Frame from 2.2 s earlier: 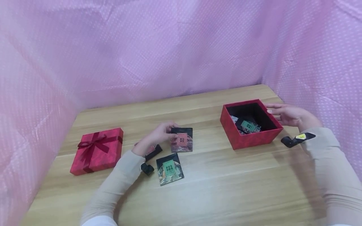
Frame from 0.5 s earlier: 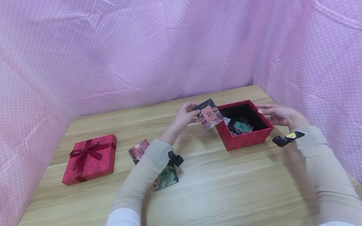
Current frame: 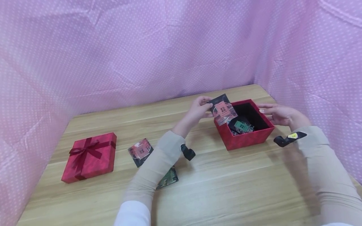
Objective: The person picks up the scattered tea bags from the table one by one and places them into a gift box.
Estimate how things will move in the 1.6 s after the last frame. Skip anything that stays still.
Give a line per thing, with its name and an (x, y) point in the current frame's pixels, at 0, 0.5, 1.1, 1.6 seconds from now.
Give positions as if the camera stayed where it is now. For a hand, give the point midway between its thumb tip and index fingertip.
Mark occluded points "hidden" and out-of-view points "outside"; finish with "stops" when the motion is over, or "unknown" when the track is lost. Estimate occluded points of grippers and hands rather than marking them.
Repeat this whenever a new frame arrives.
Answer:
black tea bag with red label: (223, 110) (232, 111) (237, 118) (237, 126)
left hand: (212, 102) (223, 103) (231, 107) (224, 106)

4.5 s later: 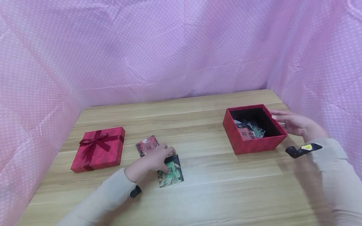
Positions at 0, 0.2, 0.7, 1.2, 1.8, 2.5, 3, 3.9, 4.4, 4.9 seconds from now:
black tea bag with green label: (171, 171) (171, 172) (171, 173) (175, 167) (189, 153) (210, 141) (226, 129) (246, 116) (259, 118) (260, 125)
left hand: (172, 166) (171, 167) (167, 167) (167, 161) (179, 149) (199, 139) (215, 125) (237, 113) (251, 114) (257, 119)

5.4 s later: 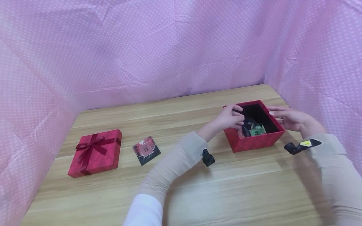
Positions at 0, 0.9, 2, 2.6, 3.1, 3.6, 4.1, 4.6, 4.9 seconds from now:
left hand: (244, 114) (202, 120) (154, 136) (145, 144) (144, 146) (141, 148) stops

